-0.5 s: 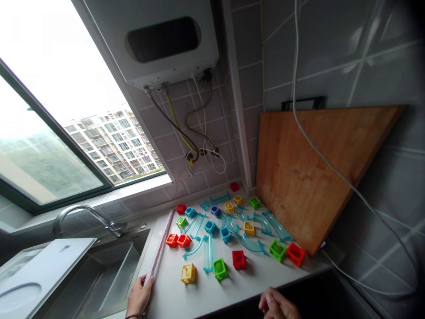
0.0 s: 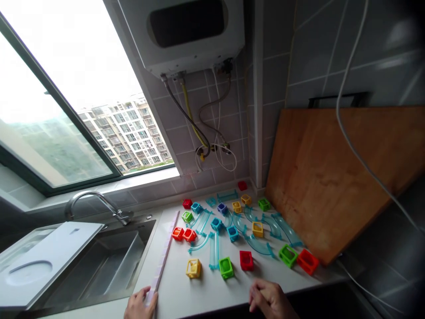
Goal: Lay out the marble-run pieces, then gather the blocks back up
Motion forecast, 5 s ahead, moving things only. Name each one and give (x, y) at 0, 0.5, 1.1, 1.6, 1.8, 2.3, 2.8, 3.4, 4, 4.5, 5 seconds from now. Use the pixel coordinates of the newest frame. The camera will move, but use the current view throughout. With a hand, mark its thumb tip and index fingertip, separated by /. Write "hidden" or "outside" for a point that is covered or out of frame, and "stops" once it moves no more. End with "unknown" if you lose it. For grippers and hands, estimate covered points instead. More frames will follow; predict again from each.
lilac snake twist puzzle: (165, 253) (152, 267) (152, 267) (152, 267) (152, 267) (152, 267) (152, 267) (152, 267) (152, 267) (163, 260) (151, 266)
left hand: (154, 291)/(149, 288) (180, 278)/(182, 275) (184, 284)/(187, 280) (186, 283)/(187, 278) (187, 283)/(188, 278) (186, 283)/(188, 278) (185, 283)/(188, 277) (188, 282)/(189, 276) (182, 280)/(184, 275) (172, 235)/(168, 233) (158, 238)/(156, 241)
right hand: (249, 281)/(249, 307) (210, 205)/(211, 203) (209, 202)/(210, 198) (240, 215)/(240, 213) (242, 216)/(243, 213) (223, 200)/(222, 195) (221, 198)/(221, 194) (259, 203)/(260, 200) (265, 222)/(266, 215) (259, 302)/(249, 295) (265, 318)/(255, 314)

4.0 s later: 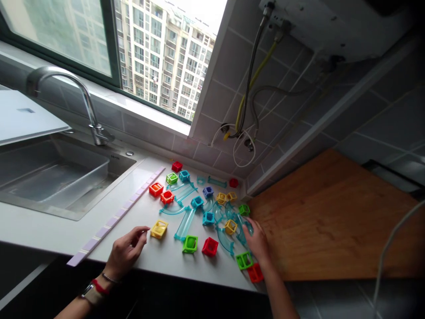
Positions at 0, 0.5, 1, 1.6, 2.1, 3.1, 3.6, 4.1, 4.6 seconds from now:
lilac snake twist puzzle: (122, 212) (130, 206) (118, 206) (215, 294) (255, 226) (227, 182) (228, 185) (229, 188) (230, 181)
left hand: (146, 235)/(147, 231) (150, 187)/(146, 182) (137, 183)/(132, 183) (186, 281)/(184, 299) (233, 198)/(244, 212) (225, 191)/(220, 198) (224, 185)/(214, 209) (228, 187)/(218, 207) (225, 185)/(218, 201)
right hand: (245, 227)/(246, 220) (213, 289)/(207, 279) (214, 304)/(208, 298) (247, 248)/(223, 230) (254, 192)/(235, 200) (233, 175)/(228, 194) (228, 191)/(230, 195) (231, 190)/(230, 199) (222, 182)/(230, 199)

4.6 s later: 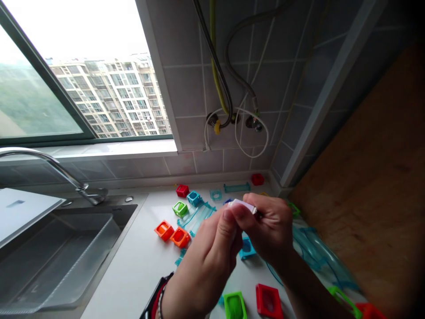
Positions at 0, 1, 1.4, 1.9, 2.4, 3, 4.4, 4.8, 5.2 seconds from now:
lilac snake twist puzzle: (240, 210) (242, 221) (242, 237) (235, 251) (244, 217) (258, 224) (234, 219) (232, 276) (229, 276)
left hand: (239, 212)/(240, 244) (257, 219)/(252, 235) (256, 215)/(260, 239) (248, 209)/(258, 239) (253, 215)/(256, 238) (273, 235)/(269, 246) (247, 217)/(252, 235) (241, 211)/(252, 217) (240, 203)/(253, 211)
right hand: (232, 207)/(261, 230) (250, 188)/(260, 216) (257, 185)/(262, 211) (259, 203)/(253, 194) (267, 203)/(256, 185) (267, 191)/(264, 185) (260, 201)/(258, 208) (254, 203)/(255, 206) (241, 210)/(250, 201)

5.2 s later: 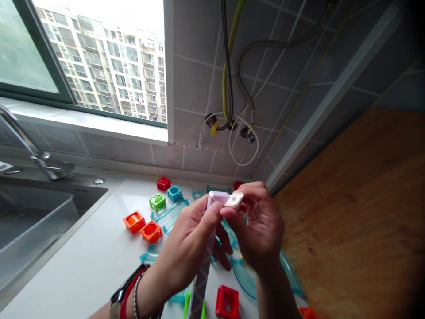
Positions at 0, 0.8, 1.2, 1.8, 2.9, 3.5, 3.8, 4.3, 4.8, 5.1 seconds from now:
lilac snake twist puzzle: (203, 270) (212, 262) (197, 255) (150, 204) (297, 209) (294, 223) (291, 225) (283, 236) (284, 243) (275, 233)
left hand: (226, 202)/(234, 213) (214, 199)/(221, 182) (190, 184)/(201, 171) (40, 165)/(73, 135) (207, 199)/(210, 170) (208, 211)/(213, 180) (213, 210)/(215, 181) (198, 193)/(194, 216) (193, 200)/(202, 229) (176, 227)/(203, 217)
right hand: (225, 209)/(235, 203) (228, 206)/(233, 190) (241, 232)/(238, 235) (118, 316)/(127, 270) (246, 201)/(247, 190) (229, 210)/(238, 194) (229, 211)/(238, 194) (220, 219)/(226, 212) (218, 220)/(224, 227) (223, 225)/(215, 230)

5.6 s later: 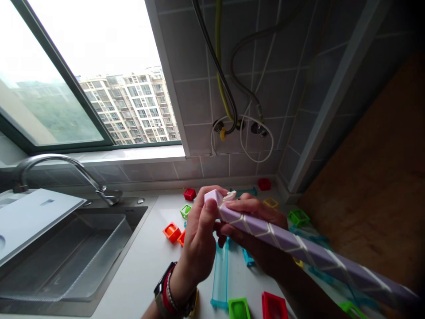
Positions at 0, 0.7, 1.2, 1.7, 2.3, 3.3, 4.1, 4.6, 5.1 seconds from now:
lilac snake twist puzzle: (302, 249) (293, 234) (307, 236) (315, 236) (330, 234) (323, 195) (319, 195) (310, 209) (312, 177)
left hand: (206, 198)/(225, 198) (188, 213)/(210, 203) (228, 224)/(214, 194) (231, 214)/(226, 199) (242, 219)/(220, 187) (222, 204)/(215, 175) (215, 198)/(216, 175) (206, 208)/(223, 185) (222, 193)/(253, 211)
right hand: (222, 236)/(231, 209) (225, 234)/(229, 219) (238, 215)/(244, 215) (248, 204)/(249, 197) (261, 198)/(254, 202) (252, 197)/(246, 193) (250, 203)/(245, 192) (250, 230)/(243, 203) (258, 189)/(255, 197)

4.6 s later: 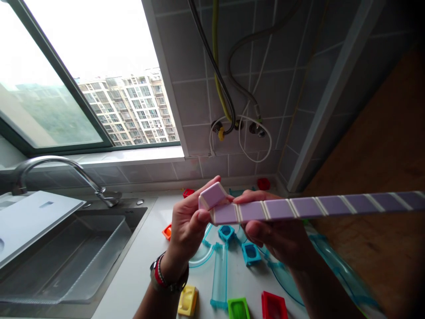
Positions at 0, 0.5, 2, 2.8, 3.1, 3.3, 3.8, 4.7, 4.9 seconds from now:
lilac snake twist puzzle: (305, 207) (308, 176) (306, 190) (293, 239) (301, 224) (300, 211) (301, 215) (293, 224) (294, 221)
left hand: (203, 208)/(221, 185) (220, 193)/(251, 210) (216, 194)/(229, 200) (210, 190)/(221, 198) (209, 192)/(224, 202) (205, 196)/(224, 202) (213, 199)/(225, 197) (215, 200)/(218, 190) (221, 204)/(223, 193)
right hand: (247, 229)/(240, 202) (255, 189)/(252, 197) (238, 201)/(234, 208) (227, 216)/(224, 197) (229, 212)/(230, 210) (232, 208)/(231, 216) (237, 209)/(236, 201) (242, 214)/(235, 196) (245, 210)/(234, 211)

